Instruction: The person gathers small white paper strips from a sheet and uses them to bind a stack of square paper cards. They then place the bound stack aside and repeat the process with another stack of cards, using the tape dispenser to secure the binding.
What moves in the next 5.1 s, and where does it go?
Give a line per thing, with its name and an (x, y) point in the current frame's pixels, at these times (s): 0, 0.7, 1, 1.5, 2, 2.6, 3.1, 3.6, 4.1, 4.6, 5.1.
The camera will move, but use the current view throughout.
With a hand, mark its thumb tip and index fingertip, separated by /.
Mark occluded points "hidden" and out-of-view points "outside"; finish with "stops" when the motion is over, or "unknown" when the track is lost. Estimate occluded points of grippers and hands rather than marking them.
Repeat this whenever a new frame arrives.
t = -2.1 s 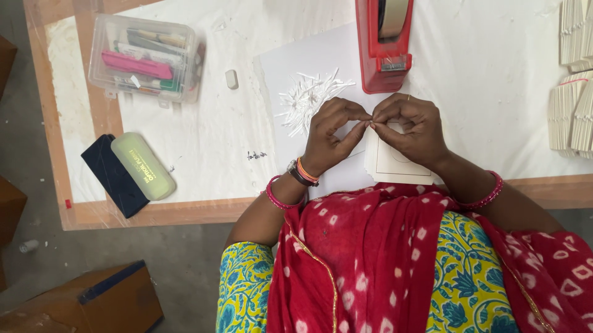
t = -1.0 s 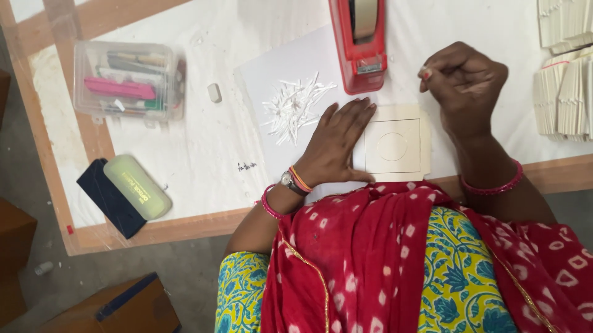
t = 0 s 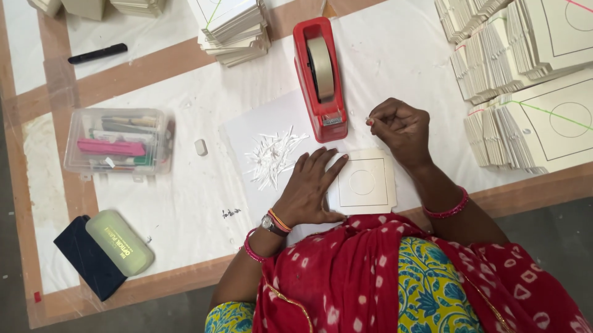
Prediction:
cream square paper card: (363, 181) (363, 181) (363, 181) (363, 175) (356, 169) (354, 173) (355, 173) (352, 179) (351, 184) stops
small white paper strip: (370, 120) (367, 121) (373, 119) (386, 175) (385, 170) (359, 172) (358, 173) (353, 179) stops
left hand: (343, 221)/(344, 155) (345, 221)/(347, 158) (344, 221)/(346, 159) (355, 215)/(339, 155) (337, 181)/(339, 168) (345, 185)/(348, 168) (347, 191)/(352, 169) (342, 182)/(349, 174) (343, 183)/(346, 184) (342, 183)/(341, 185) (342, 182)/(344, 179)
right hand: (371, 121)/(372, 120) (369, 122)/(371, 121) (375, 119)/(377, 118) (388, 177)/(388, 173) (377, 180)/(379, 176) (360, 173)/(363, 170) (359, 174)/(361, 172) (354, 179)/(357, 177) (351, 185)/(355, 181) (352, 189)/(349, 180) (353, 184)/(354, 178)

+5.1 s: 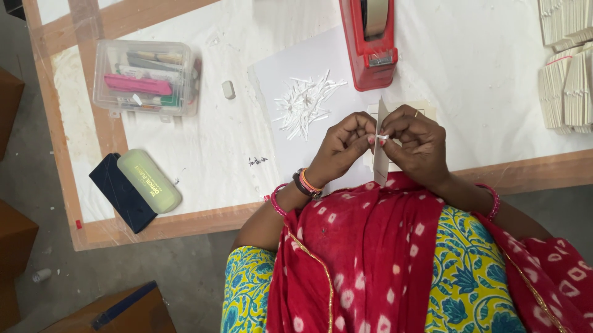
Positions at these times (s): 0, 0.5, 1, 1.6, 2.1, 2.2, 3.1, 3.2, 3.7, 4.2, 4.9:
cream square paper card: (381, 142) (380, 143) (380, 143) (380, 145) (381, 142) (381, 142) (482, 60) (464, 56) (451, 60) stops
small white paper strip: (382, 137) (378, 138) (379, 139) (380, 141) (377, 142) (376, 140) (494, 36) (466, 28) (451, 35) stops
left hand: (370, 138)/(374, 135) (367, 139)/(367, 141) (370, 140)/(372, 141) (371, 142)/(373, 143) (369, 139)/(372, 142) (367, 138)/(373, 141) (372, 137)/(371, 135) (373, 139)/(372, 135) (370, 139)/(368, 138) (371, 142)/(368, 141) (390, 172)/(388, 133)
right hand: (383, 141)/(385, 134) (384, 140)/(384, 138) (383, 140)/(383, 138) (391, 137)/(384, 140) (368, 173)/(380, 142) (366, 178)/(381, 140) (519, 36)/(523, 20) (498, 19)/outside outside outside (468, 326)/(409, 301)

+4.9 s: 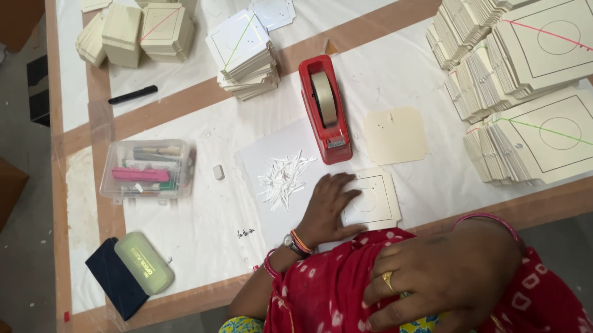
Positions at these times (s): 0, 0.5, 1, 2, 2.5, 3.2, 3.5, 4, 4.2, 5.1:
left hand: (363, 225)/(356, 191) (361, 240)/(361, 185) (362, 239)/(361, 180) (360, 236)/(358, 180) (360, 236)/(356, 178) (358, 235)/(354, 176) (358, 238)/(354, 177) (358, 227)/(353, 174) (328, 185)/(315, 158) (270, 167)/(270, 166)
right hand: outside/(380, 327) outside/(368, 310) outside/(364, 299) (583, 224)/(512, 64) (387, 241)/(355, 183) (396, 235)/(360, 179) (403, 231)/(367, 175) (405, 212)/(372, 163) (402, 156)/(391, 136) (393, 124)/(396, 122)

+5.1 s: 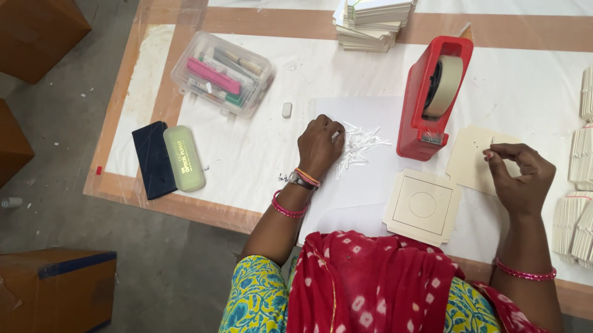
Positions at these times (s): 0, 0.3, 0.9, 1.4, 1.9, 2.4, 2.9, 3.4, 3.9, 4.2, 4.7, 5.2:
small white paper strip: hidden (357, 134) (416, 179) (418, 181) (428, 181) (427, 180) (420, 183) (419, 177) (413, 177) (420, 184) (413, 182) (413, 184)
left hand: (340, 134)/(340, 133) (355, 138)/(354, 136) (411, 183)/(410, 175) (411, 187)/(411, 180) (416, 200)/(431, 191) (416, 193)/(422, 188) (418, 194)/(418, 190) (418, 187)/(420, 181) (414, 190)/(415, 187) (415, 190)/(417, 185) (408, 188)/(410, 182) (407, 189)/(409, 183)
right hand: (489, 152)/(493, 152) (473, 165)/(475, 166) (422, 183)/(418, 181) (421, 183)/(420, 181) (433, 177)/(430, 175) (431, 177)/(429, 175) (426, 181)/(423, 176) (426, 179)/(424, 174) (418, 188)/(417, 182) (422, 188)/(426, 183) (415, 184)/(420, 180) (413, 187)/(416, 182)

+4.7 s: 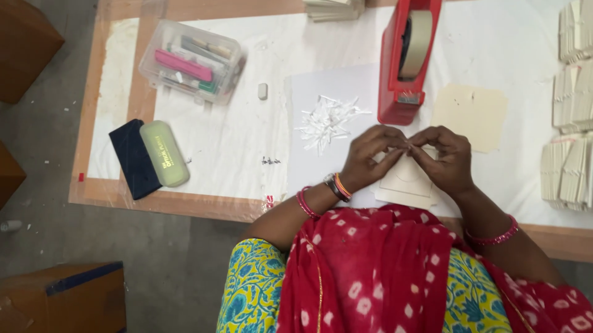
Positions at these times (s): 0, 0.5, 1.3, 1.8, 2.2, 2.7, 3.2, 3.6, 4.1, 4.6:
left hand: (403, 153)/(405, 146) (402, 154)/(404, 147) (394, 144)/(398, 140) (395, 146)/(399, 141) (402, 150)/(405, 145) (392, 146)/(395, 142) (393, 149)/(394, 145) (391, 147)/(387, 142) (391, 148)/(387, 143) (391, 150)/(390, 147)
right hand: (410, 148)/(414, 143) (409, 152)/(411, 146) (405, 152)/(408, 142) (407, 151)/(410, 144) (413, 151)/(411, 146) (401, 155)/(408, 145) (403, 151)/(404, 145) (396, 156)/(402, 146) (397, 152)/(402, 147) (400, 151)/(403, 150)

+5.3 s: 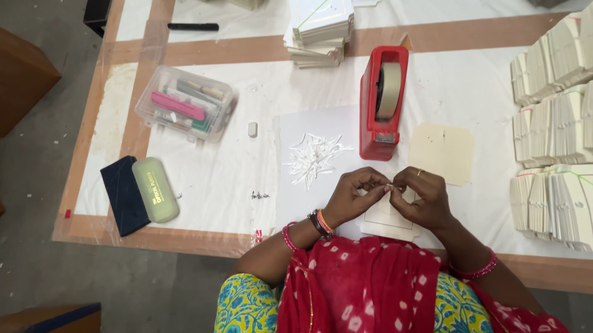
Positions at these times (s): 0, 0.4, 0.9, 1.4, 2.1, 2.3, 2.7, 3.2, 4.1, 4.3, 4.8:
small white paper strip: (390, 186) (390, 185) (389, 182) (384, 182) (390, 180) (388, 180) (398, 183) (451, 167) (433, 163) stops
left hand: (387, 188)/(388, 186) (382, 183)/(384, 182) (381, 180)/(384, 180) (380, 182)/(383, 184) (382, 182)/(388, 176) (382, 183)/(384, 179) (387, 197)/(384, 181) (372, 234)/(383, 173) (373, 245)/(386, 178) (372, 245)/(387, 177) (373, 240)/(396, 178)
right hand: (393, 186)/(398, 185) (387, 192)/(393, 184) (388, 183)/(392, 178) (386, 185)/(391, 183) (395, 183)/(395, 179) (390, 183)/(393, 180) (404, 180)/(404, 179) (455, 163)/(454, 167) (436, 161)/(437, 159) stops

